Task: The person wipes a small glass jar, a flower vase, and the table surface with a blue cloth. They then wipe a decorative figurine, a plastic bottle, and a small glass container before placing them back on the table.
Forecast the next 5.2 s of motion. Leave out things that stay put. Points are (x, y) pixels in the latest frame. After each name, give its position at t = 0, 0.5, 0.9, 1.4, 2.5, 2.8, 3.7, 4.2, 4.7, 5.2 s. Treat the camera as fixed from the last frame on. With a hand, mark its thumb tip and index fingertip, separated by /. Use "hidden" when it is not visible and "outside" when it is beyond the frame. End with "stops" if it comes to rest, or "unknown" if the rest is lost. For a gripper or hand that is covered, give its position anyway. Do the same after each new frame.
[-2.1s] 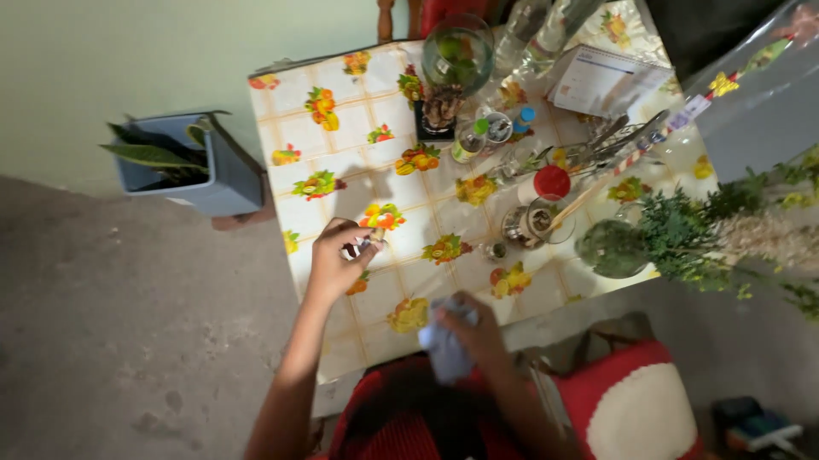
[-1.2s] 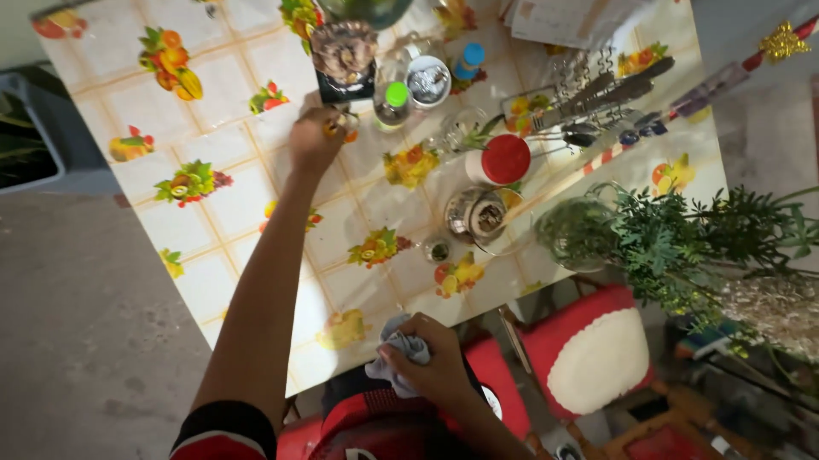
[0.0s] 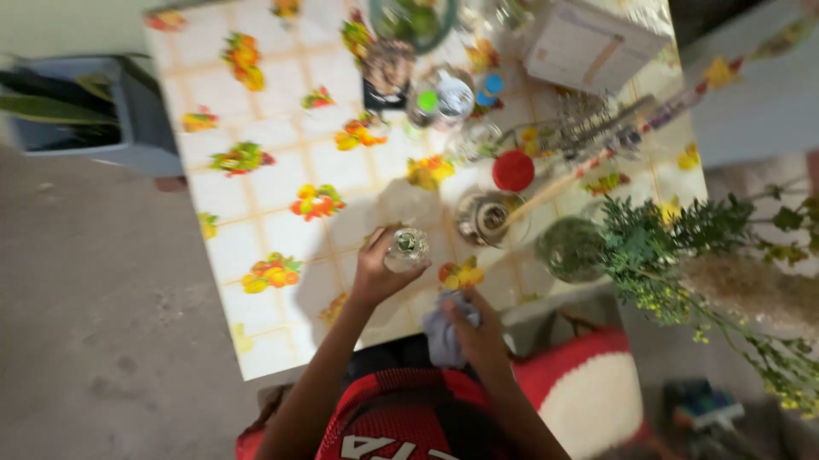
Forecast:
blue cloth: (445, 330) (363, 324) (363, 357) (340, 373) (298, 357) (302, 376) (327, 369) (258, 390) (302, 358) (360, 326)
small glass jar with handle and green plant: (407, 248) (254, 352) outside hidden hidden hidden outside outside outside (182, 446)
left hand: (427, 265)/(407, 230) (350, 317)/(290, 249) outside/(212, 319) outside outside/(111, 327) outside/(146, 310) (231, 394)/(186, 302) (149, 390)/(218, 269) (188, 384)/(216, 253) (240, 405)/(177, 273)
right hand: (445, 310)/(447, 302) (369, 321)/(381, 262) (352, 394)/(381, 306) (325, 446)/(361, 369) (307, 359)/(316, 305) (307, 371)/(308, 300) (281, 391)/(323, 272) (249, 406)/(257, 352) (283, 373)/(279, 335) (382, 298)/(371, 241)

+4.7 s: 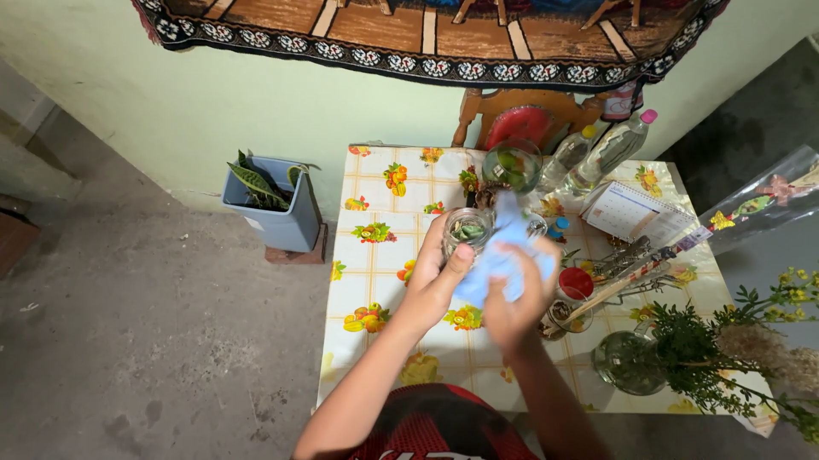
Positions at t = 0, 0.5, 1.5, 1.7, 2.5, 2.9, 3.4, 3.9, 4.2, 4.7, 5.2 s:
blue cloth: (504, 261) (515, 275) (535, 264) (514, 251) (491, 296) (467, 339) (450, 343) (475, 352) (466, 355) (471, 350) (470, 367)
small glass jar with handle and green plant: (467, 235) (497, 239) (501, 250) (480, 226) (474, 251) (465, 284) (432, 296) (449, 264) (461, 253) (465, 241) (480, 242)
left hand: (467, 247)/(469, 215) (481, 266)/(473, 207) (499, 287)/(487, 230) (483, 262)/(464, 212) (473, 283)/(449, 237) (466, 314)/(458, 262) (440, 322)/(435, 274) (450, 278)/(452, 253) (462, 265)/(464, 244) (467, 255)/(469, 234) (458, 263)/(459, 234)
right hand: (490, 269)/(498, 246) (537, 254)/(531, 231) (535, 258)/(526, 227) (531, 287)/(527, 231) (513, 268)/(515, 238) (496, 303)/(470, 283) (470, 318)/(458, 302) (492, 335)/(492, 325) (474, 345)/(476, 333) (479, 342)/(478, 331) (477, 350)/(476, 345)

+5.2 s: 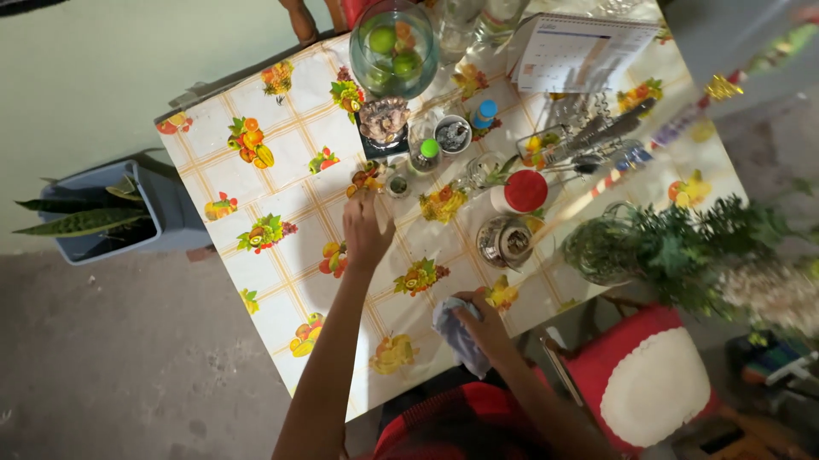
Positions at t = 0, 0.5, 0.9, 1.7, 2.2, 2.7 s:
blue cloth: (458, 332) (548, 287) (545, 275) (524, 318) (399, 288) (326, 158)
glass vase with tall cellophane-wrapped dried stems: (505, 241) (524, 230) (527, 232) (490, 288) (350, 277) (278, 134)
left hand: (393, 222)/(376, 190) (500, 239)/(495, 218) (523, 225)/(516, 219) (466, 278)/(465, 279) (323, 263)/(326, 255) (251, 122)/(255, 115)
right hand: (458, 310)/(454, 301) (565, 253)/(555, 255) (543, 241)/(539, 249) (520, 285)/(514, 287) (382, 256)/(388, 257) (311, 120)/(316, 131)

